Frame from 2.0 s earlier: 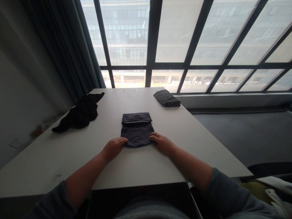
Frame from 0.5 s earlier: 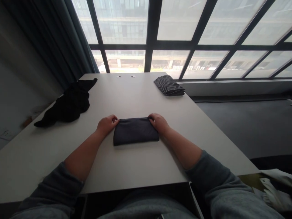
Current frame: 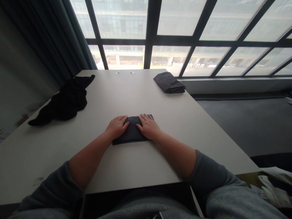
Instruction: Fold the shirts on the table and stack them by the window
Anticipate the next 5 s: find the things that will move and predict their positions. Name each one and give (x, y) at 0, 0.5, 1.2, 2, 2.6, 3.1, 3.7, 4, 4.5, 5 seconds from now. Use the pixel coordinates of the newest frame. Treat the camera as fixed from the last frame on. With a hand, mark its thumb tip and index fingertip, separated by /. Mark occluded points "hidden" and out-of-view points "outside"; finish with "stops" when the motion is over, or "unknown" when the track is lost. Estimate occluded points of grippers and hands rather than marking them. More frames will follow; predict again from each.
dark gray shirt: (133, 130) (136, 133) (136, 135) (131, 137) (143, 49) (169, 79) stops
black polo shirt with striped sleeve: (73, 100) (73, 100) (73, 100) (73, 100) (73, 100) (73, 100) (73, 100) (69, 99) (81, 95) (113, 108)
left hand: (129, 123)/(129, 117) (124, 122)/(125, 121) (133, 130)/(136, 121) (125, 122)/(125, 124) (123, 121)/(124, 120) (124, 121)/(125, 122) (112, 115)/(114, 116) (70, 114)/(67, 110) (100, 110)/(102, 107) (132, 132)/(133, 127)
right hand: (136, 125)/(137, 116) (142, 122)/(140, 116) (147, 120)/(147, 112) (142, 123)/(134, 121) (156, 46)/(152, 35) (172, 84)/(176, 80) (169, 97)/(170, 92) (153, 112)/(150, 110) (135, 130)/(129, 118) (144, 127)/(138, 118)

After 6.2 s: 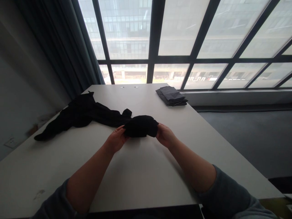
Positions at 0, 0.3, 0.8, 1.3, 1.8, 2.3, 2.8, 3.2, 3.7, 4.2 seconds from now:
black polo shirt with striped sleeve: (128, 123) (126, 127) (127, 127) (127, 127) (127, 128) (128, 128) (125, 126) (123, 127) (125, 128) (129, 126)
left hand: (126, 127)/(126, 126) (121, 123)/(127, 123) (134, 131)/(130, 132) (132, 136)/(132, 135) (131, 131)/(129, 128) (136, 139)/(135, 138) (132, 141)/(136, 142) (128, 136)/(128, 132) (129, 139)/(129, 139) (126, 132)/(121, 118)
right hand: (155, 123)/(153, 123) (157, 126)/(154, 126) (150, 131)/(153, 124) (152, 129)/(151, 128) (149, 135)/(146, 127) (151, 130)/(149, 124) (151, 130)/(150, 121) (149, 142)/(142, 139) (149, 137)/(150, 137) (154, 130)/(155, 120)

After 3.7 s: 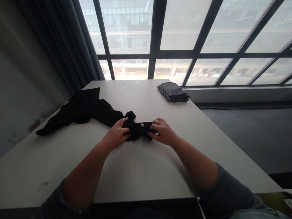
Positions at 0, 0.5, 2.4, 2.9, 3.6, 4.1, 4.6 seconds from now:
black polo shirt with striped sleeve: (125, 123) (130, 122) (104, 125) (124, 63) (136, 90) (136, 82) outside
left hand: (130, 135)/(130, 134) (127, 128)/(121, 113) (69, 80)/(73, 81) outside/(104, 12) (106, 43)/(101, 52) (83, 39)/(85, 48) unknown
right hand: (150, 133)/(151, 132) (155, 126)/(157, 116) (106, 66)/(108, 65) outside/(158, 8) (167, 28)/(167, 38) (178, 28)/(175, 38) unknown

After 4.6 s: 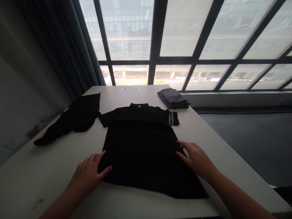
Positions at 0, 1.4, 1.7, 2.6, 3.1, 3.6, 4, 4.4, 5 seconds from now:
black polo shirt with striped sleeve: (142, 145) (141, 167) (141, 162) (146, 152) (147, 152) (148, 155) (149, 152) stops
left hand: (109, 164)/(105, 150) (84, 212)/(84, 208) (134, 147)/(134, 142) (152, 125)/(149, 120) (167, 120)/(163, 116) (176, 134)/(171, 128) (182, 145)/(179, 136) (185, 151)/(187, 143) (165, 119)/(161, 114)
right hand: (178, 151)/(176, 143) outside (160, 142)/(158, 134) (176, 123)/(176, 124) (177, 123)/(181, 122) (179, 119)/(178, 115) (168, 121)/(163, 119) (168, 122)/(164, 122) (172, 130)/(171, 129)

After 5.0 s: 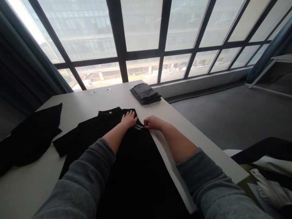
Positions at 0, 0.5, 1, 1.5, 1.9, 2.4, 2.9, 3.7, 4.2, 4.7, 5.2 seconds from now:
black polo shirt with striped sleeve: (125, 157) (125, 158) (113, 165) (111, 164) (109, 164) (114, 162) (112, 166) (108, 173) (91, 192) (107, 193) (119, 164)
left hand: (138, 117)/(135, 112) (123, 122)/(121, 116) (66, 142)/(56, 139) (67, 134)/(68, 126) (85, 137)/(88, 131) (87, 139)/(85, 132) (75, 174)/(71, 160) outside outside outside outside/(104, 205)
right hand: (146, 127)/(145, 127) (142, 128)/(141, 129) (94, 161)/(95, 152) (57, 167)/(69, 153) (66, 174)/(72, 168) (89, 144)/(93, 133) (90, 142)/(93, 133) (75, 142)/(78, 135) unknown

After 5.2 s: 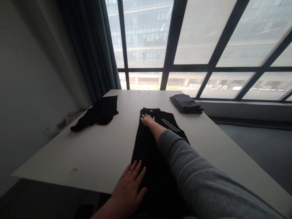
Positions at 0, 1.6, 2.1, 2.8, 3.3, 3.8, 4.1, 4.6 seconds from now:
black polo shirt with striped sleeve: (156, 150) (153, 140) (149, 136) (145, 140) (145, 140) (144, 139) (145, 140) (145, 141)
left hand: (143, 187)/(146, 168) (194, 185)/(193, 184) (175, 173)/(174, 174) (144, 174)/(144, 176) (141, 192)/(145, 184) (113, 175)/(125, 176) (118, 173)/(127, 168) (118, 170)/(128, 166)
right hand: (141, 118)/(142, 114) (162, 114)/(164, 112) unknown

